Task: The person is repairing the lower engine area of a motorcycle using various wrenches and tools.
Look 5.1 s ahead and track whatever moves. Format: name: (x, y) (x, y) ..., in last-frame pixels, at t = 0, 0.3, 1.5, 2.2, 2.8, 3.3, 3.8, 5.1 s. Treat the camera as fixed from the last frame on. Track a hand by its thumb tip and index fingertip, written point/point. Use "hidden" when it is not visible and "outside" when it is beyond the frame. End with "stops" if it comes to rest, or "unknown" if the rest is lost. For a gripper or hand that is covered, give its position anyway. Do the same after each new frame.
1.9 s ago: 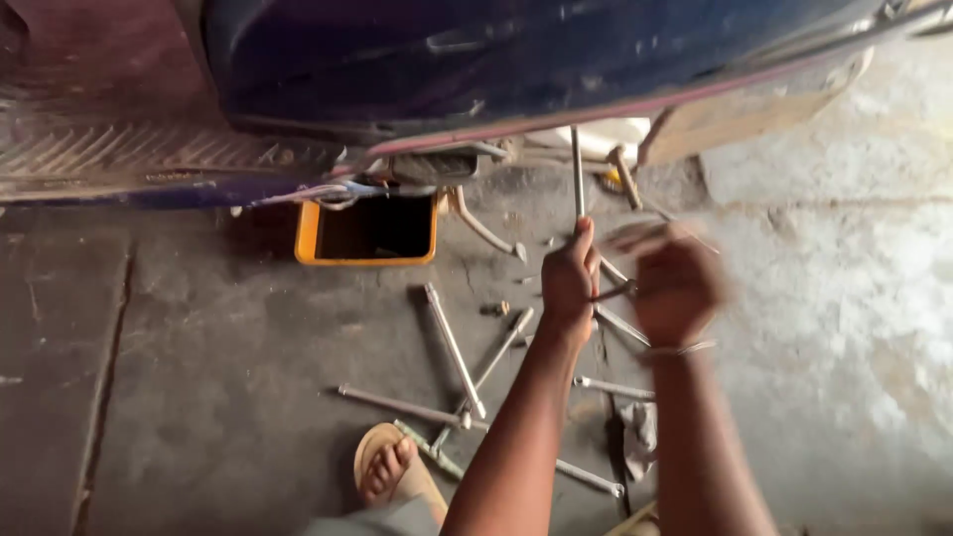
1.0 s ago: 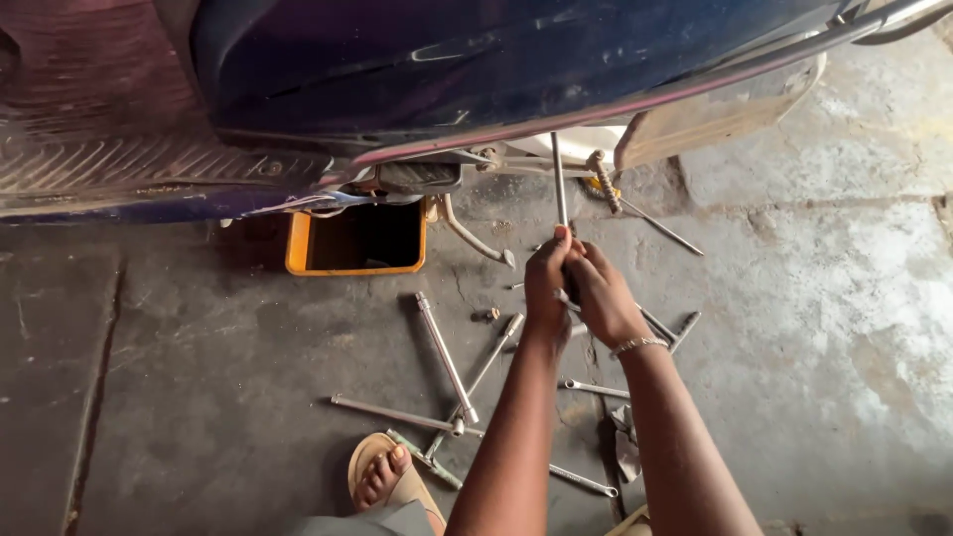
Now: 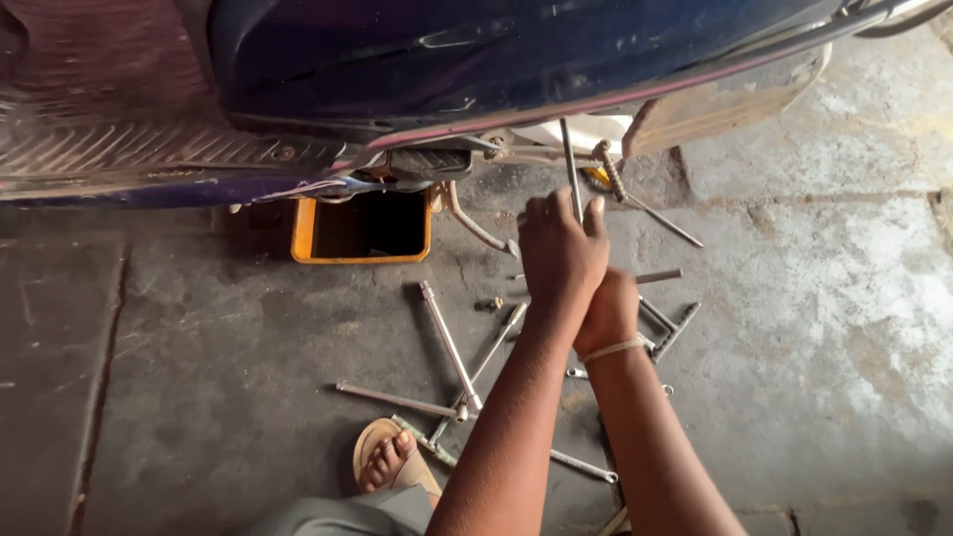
steel T-handle socket wrench: (576, 205) (574, 192) (578, 218) (559, 214) (574, 203) (556, 211) (611, 227) (636, 223)
left hand: (600, 198)/(577, 201) (654, 209)/(625, 220) (616, 260)/(617, 249) (615, 248)/(593, 256) (613, 254)/(617, 254) (584, 250)/(581, 241) (601, 278)/(656, 297) (567, 186)/(559, 190)
right hand: (593, 249)/(570, 240) (623, 219)/(584, 211) (563, 273)/(558, 272) (535, 273)/(537, 271) (583, 256)/(572, 255) (563, 268)/(576, 254) (608, 239)/(599, 241) (648, 198)/(628, 207)

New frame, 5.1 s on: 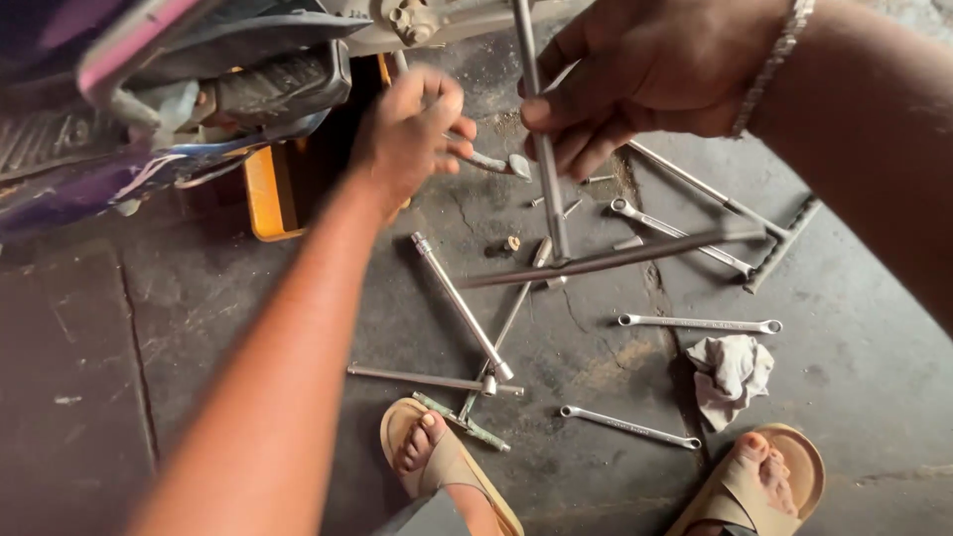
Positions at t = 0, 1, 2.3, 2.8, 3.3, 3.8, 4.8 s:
steel T-handle socket wrench: (542, 149) (622, 133) (535, 136) (547, 100) (533, 108) (450, 190) (510, 157)
left hand: (457, 102)/(456, 109) (471, 58)/outside (535, 41)/(530, 60) (759, 218)/(644, 149) (690, 239)/(656, 254) (459, 271)/(476, 289) (399, 191)/(397, 206)
right hand: (538, 106)/(534, 120) (625, 149)/(591, 156) (548, 247)/(533, 241) (520, 243)/(495, 241) (548, 264)/(526, 265) (447, 191)/(438, 200) (481, 196)/(486, 183)

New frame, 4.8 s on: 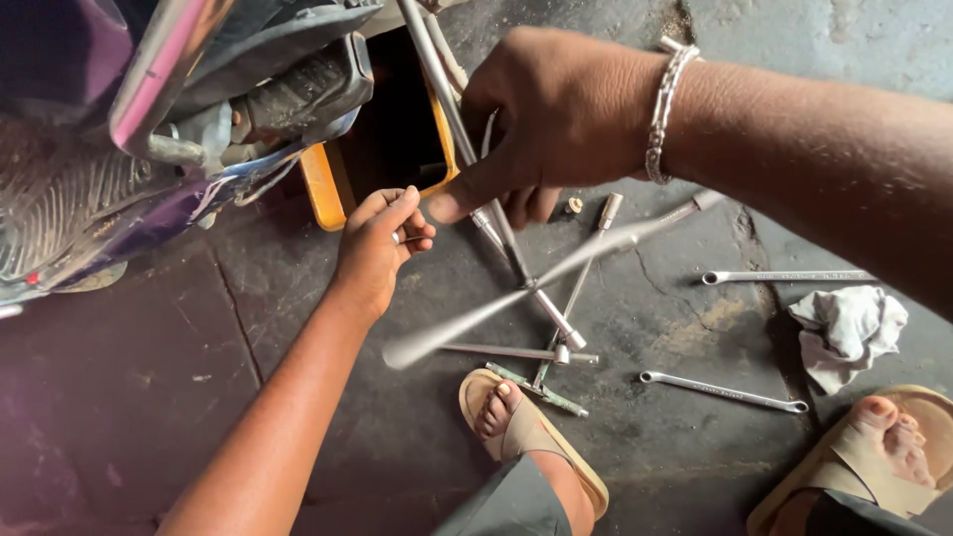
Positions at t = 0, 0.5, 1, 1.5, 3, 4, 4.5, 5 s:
steel T-handle socket wrench: (471, 161) (484, 144) (509, 134) (510, 156) (585, 275) (483, 314) (451, 245) hidden
left hand: (408, 191)/(411, 204) (404, 190)/(402, 201) (430, 100)/outside (428, 159)/(440, 135) (515, 214)/(532, 222) (466, 235)/(485, 224) (420, 131)/(427, 133) (512, 137)/(473, 17)
right hand: (434, 214)/(456, 189) (474, 197)/(483, 195) (498, 182)/(507, 186) (503, 223)/(521, 210) (678, 356)/(622, 324) (599, 448)/(556, 410) unknown

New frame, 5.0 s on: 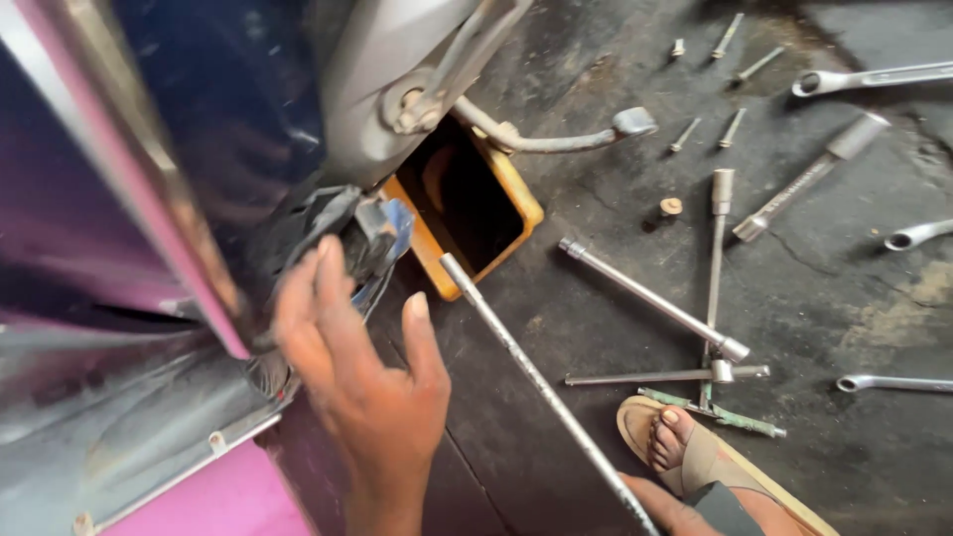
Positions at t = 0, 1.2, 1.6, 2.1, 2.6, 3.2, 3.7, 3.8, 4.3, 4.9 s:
steel T-handle socket wrench: hidden (628, 324) (622, 302) (457, 408) (469, 376) (571, 356) (520, 281) (504, 265) (521, 216) (475, 289)
folding metal passenger footrest: (365, 235) (366, 236) (366, 260) (337, 306) (376, 318) stops
left hand: (418, 296)/(327, 239) (336, 293)/(396, 242) (357, 278)/(390, 256) (354, 347)/(402, 315) (410, 327)/(440, 293) (391, 236)/(323, 194) (378, 267)/(348, 231) (369, 285)/(344, 261) (412, 285)/(401, 277) (418, 294)/(422, 285)

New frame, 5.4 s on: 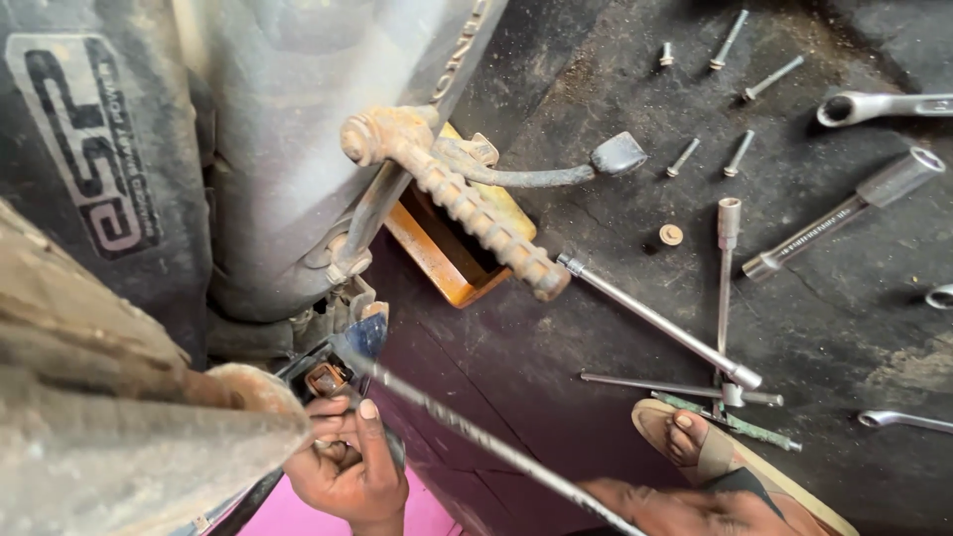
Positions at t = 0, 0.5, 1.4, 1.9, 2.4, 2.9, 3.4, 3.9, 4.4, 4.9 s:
steel T-handle socket wrench: (491, 444) (464, 465) (479, 448) (541, 418) (551, 416) (618, 431) (576, 359) stops
left hand: (365, 404)/(344, 417) (369, 427)/(365, 416) (339, 422)/(271, 436) (344, 432)/(260, 440) (359, 413)/(324, 391) (321, 436)/(263, 466) (240, 495)/(203, 486) (241, 510)/(202, 503) (259, 443)/(260, 459) (270, 428)/(263, 445)
right hand: (601, 527)/(571, 478) (559, 514)/(528, 482) (551, 514)/(533, 465) outside/(612, 485) (650, 502)/(614, 457) (702, 470)/(650, 425) (520, 395)/(514, 367) (337, 317)/(323, 304) (247, 376)/(246, 361) (221, 372)/(208, 369)

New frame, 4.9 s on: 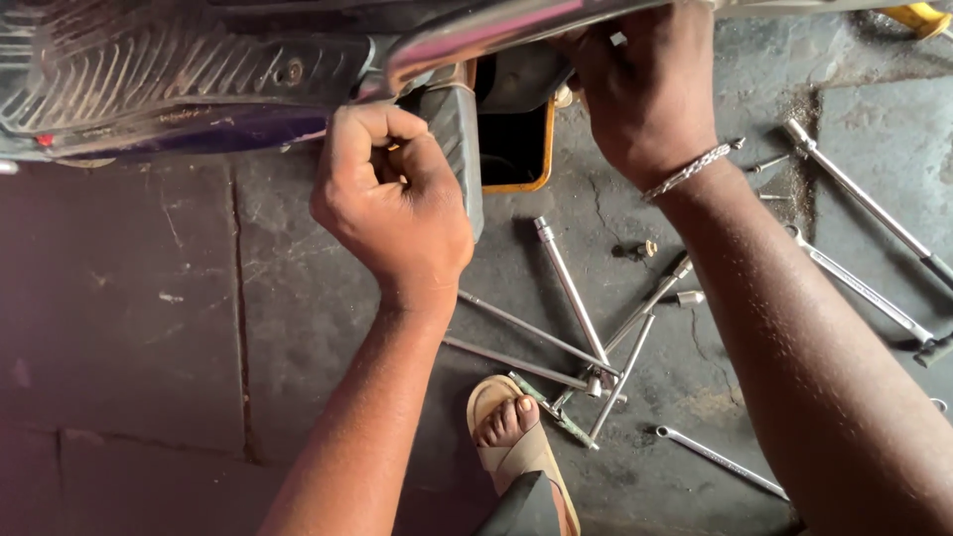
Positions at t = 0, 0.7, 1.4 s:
small double-ended ring spanner: (727, 465) (727, 465) (834, 452)
crumpled white rag: (847, 437) (847, 437) (925, 438)
left hand: (402, 131)/(415, 137) (387, 170)/(389, 171) unknown
right hand: (574, 28)/(566, 6) (637, 426)/(655, 414) (908, 458)/(952, 463)

